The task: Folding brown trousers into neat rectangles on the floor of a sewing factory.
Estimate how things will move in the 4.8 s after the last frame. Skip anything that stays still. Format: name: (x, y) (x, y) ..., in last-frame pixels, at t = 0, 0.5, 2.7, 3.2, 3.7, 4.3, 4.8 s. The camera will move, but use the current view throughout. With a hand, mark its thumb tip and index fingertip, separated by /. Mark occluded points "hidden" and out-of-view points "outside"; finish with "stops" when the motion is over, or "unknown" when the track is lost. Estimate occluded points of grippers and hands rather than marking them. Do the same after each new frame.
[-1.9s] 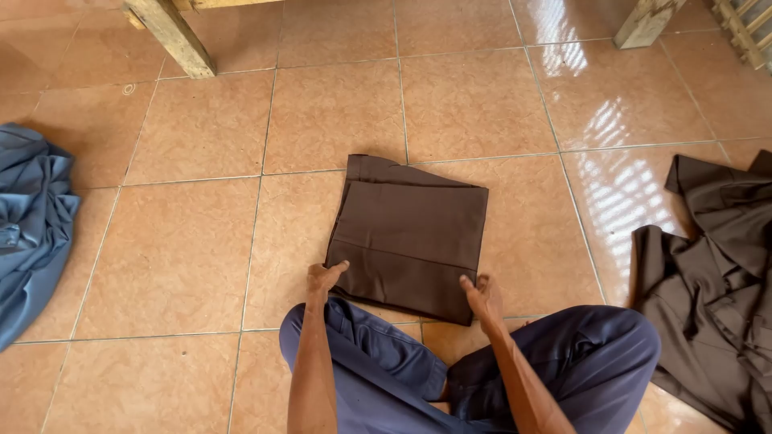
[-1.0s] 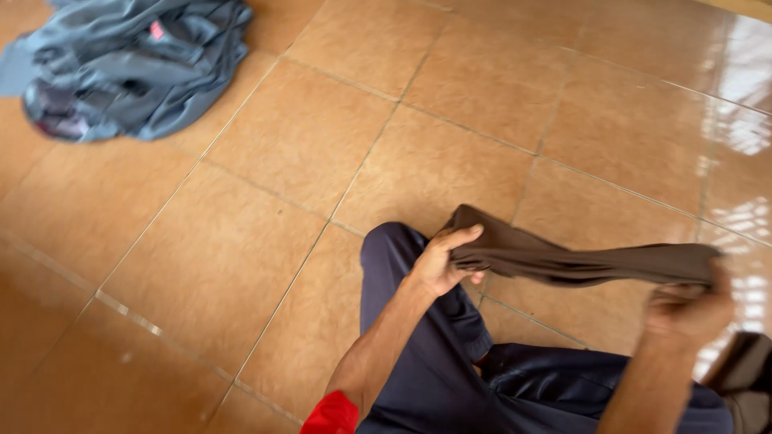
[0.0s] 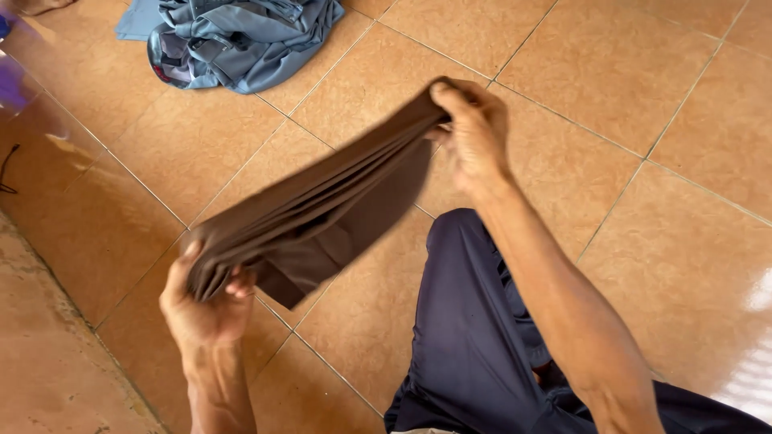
brown trousers: (326, 205) (398, 206) stops
left hand: (192, 251)/(216, 246) (287, 320)/(296, 319) unknown
right hand: (438, 93)/(438, 88) (437, 232)/(431, 230) outside outside outside outside outside

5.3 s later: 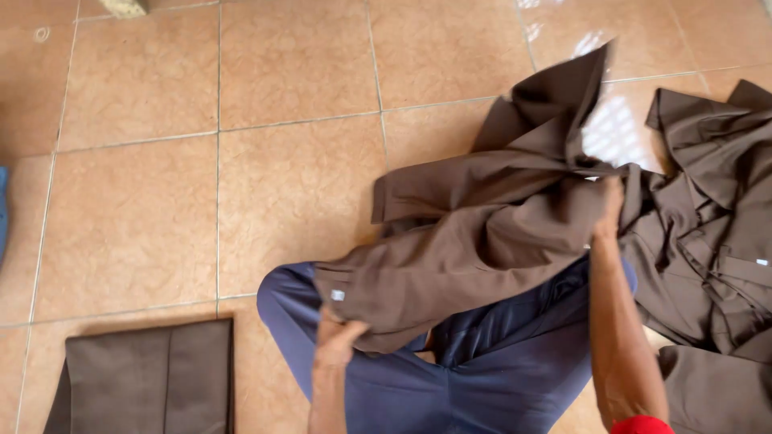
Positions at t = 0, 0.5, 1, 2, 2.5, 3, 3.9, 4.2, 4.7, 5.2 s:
brown trousers: (495, 217) (463, 207) (461, 200) (464, 191) (469, 191) (475, 190) (476, 184) (449, 179) (449, 181) (434, 173)
left hand: (373, 319)/(361, 298) (477, 324)/(464, 277) (349, 202)/(325, 211) (370, 242)/(350, 220) (346, 197)/(344, 172) (378, 210)/(390, 190) (338, 209)/(358, 187) (296, 187)/(304, 171) (281, 184)/(288, 171) (305, 135)/(310, 121)
right hand: (571, 197)/(594, 174) (464, 281)/(463, 258) (489, 244)/(480, 226) (444, 220)/(437, 205) (445, 235)/(435, 208) (425, 233)/(425, 220) (413, 229)/(420, 210) (420, 222)/(426, 207) (424, 226)/(428, 219) (461, 176)/(455, 176)

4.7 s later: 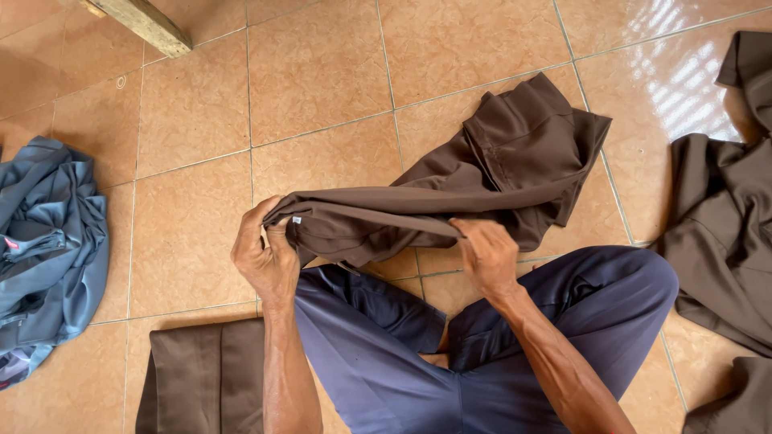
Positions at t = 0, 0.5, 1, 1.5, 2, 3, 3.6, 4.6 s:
brown trousers: (452, 197) (443, 187) (443, 141) (424, 180) (416, 184) (426, 186) (433, 180) (387, 202)
left hand: (293, 210)/(296, 199) (317, 159)/(320, 146) (298, 203)/(310, 197) (273, 266)/(276, 250) (278, 244)/(270, 247) (365, 228)/(359, 215) (424, 201)/(434, 190) (266, 228)/(276, 211)
right hand: (447, 237)/(452, 230) (490, 180)/(484, 181) (472, 218)/(464, 217) (469, 231)/(467, 231) (472, 242)/(471, 237) (489, 233)/(486, 225) (489, 223)/(493, 220) (495, 271)/(495, 264)

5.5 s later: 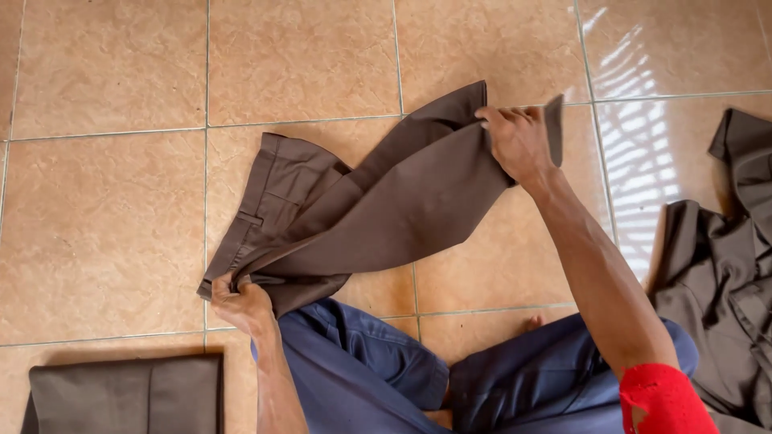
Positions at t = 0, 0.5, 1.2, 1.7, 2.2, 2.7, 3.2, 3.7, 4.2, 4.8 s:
brown trousers: (368, 205) (351, 199) (372, 187) (367, 198) (369, 204) (370, 206) stops
left hand: (242, 282)/(242, 272) (234, 281)/(236, 266) (240, 241)/(241, 238) (241, 250)/(246, 257) (241, 251)/(244, 257) (240, 256)/(244, 260) stops
right hand: (488, 120)/(480, 117) (477, 112)/(469, 107) (564, 218)/(565, 224) (588, 211)/(581, 210) (553, 222)/(565, 226) (559, 211)/(563, 208) (549, 243)/(560, 234) (565, 211)/(571, 211) (551, 242)/(561, 237) (550, 245)/(558, 243)

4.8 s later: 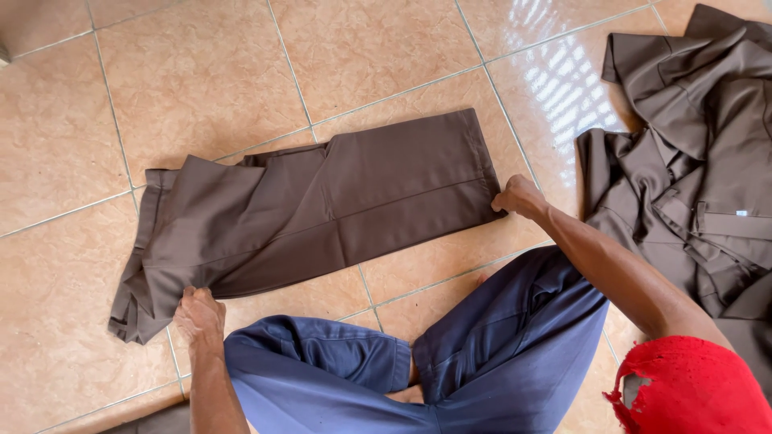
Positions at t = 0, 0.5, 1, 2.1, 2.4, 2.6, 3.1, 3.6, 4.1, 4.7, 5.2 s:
brown trousers: (314, 217) (316, 199) (246, 130) (325, 207) (335, 206) (335, 208) (327, 222) (294, 236) (291, 237) (279, 247) (283, 243)
left hand: (203, 295)/(208, 300) (210, 297)/(213, 283) (55, 219)/(55, 211) (247, 299)/(250, 301) (353, 264)/(340, 241) (404, 259)/(386, 238) (470, 279)/(444, 242) (469, 270)/(458, 260) (334, 268)/(312, 267) (301, 271)/(273, 269) (309, 281)/(283, 277)
right hand: (495, 206)/(503, 202) (552, 133)/(554, 135) outside (529, 169)/(531, 167) (543, 167)/(542, 161) (557, 161)/(556, 158) (511, 119)/(476, 80) (367, 232)/(352, 210) (456, 202)/(454, 206) (445, 232)/(451, 228) (450, 243)/(455, 238)

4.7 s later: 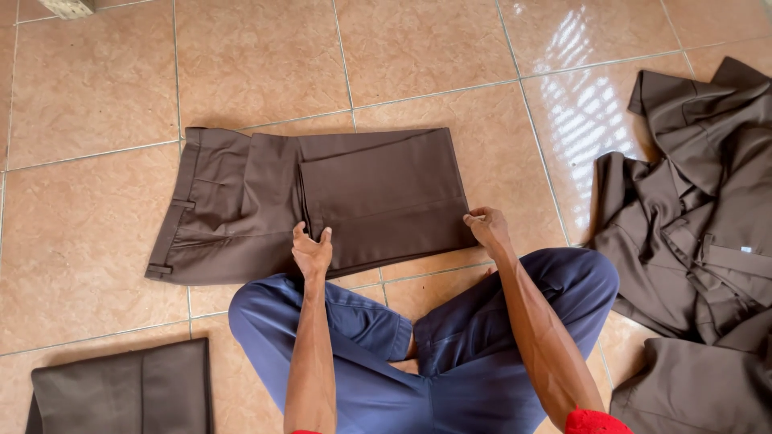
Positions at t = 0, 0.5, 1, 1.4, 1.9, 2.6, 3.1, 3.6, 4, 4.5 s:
brown trousers: (311, 205) (315, 201) (350, 190) (359, 186) (361, 188) (361, 185) (378, 169) (369, 160) (364, 173) (362, 173)
left hand: (327, 230)/(301, 225) (333, 240)/(310, 233) (372, 224)/(351, 206) (304, 215)/(280, 197) (375, 232)/(361, 226) (382, 236)/(363, 220) (424, 248)/(401, 222) (447, 223)/(443, 220) (429, 231)/(426, 238) (302, 225)/(292, 228)
right hand: (466, 217)/(471, 215) (469, 227)/(474, 224) (509, 206)/(520, 208) (516, 212)/(525, 217) (519, 208)/(527, 212) (513, 199)/(527, 205) (547, 151)/(545, 152) (365, 124)/(373, 97) (371, 213)/(373, 199) (434, 220)/(446, 215)

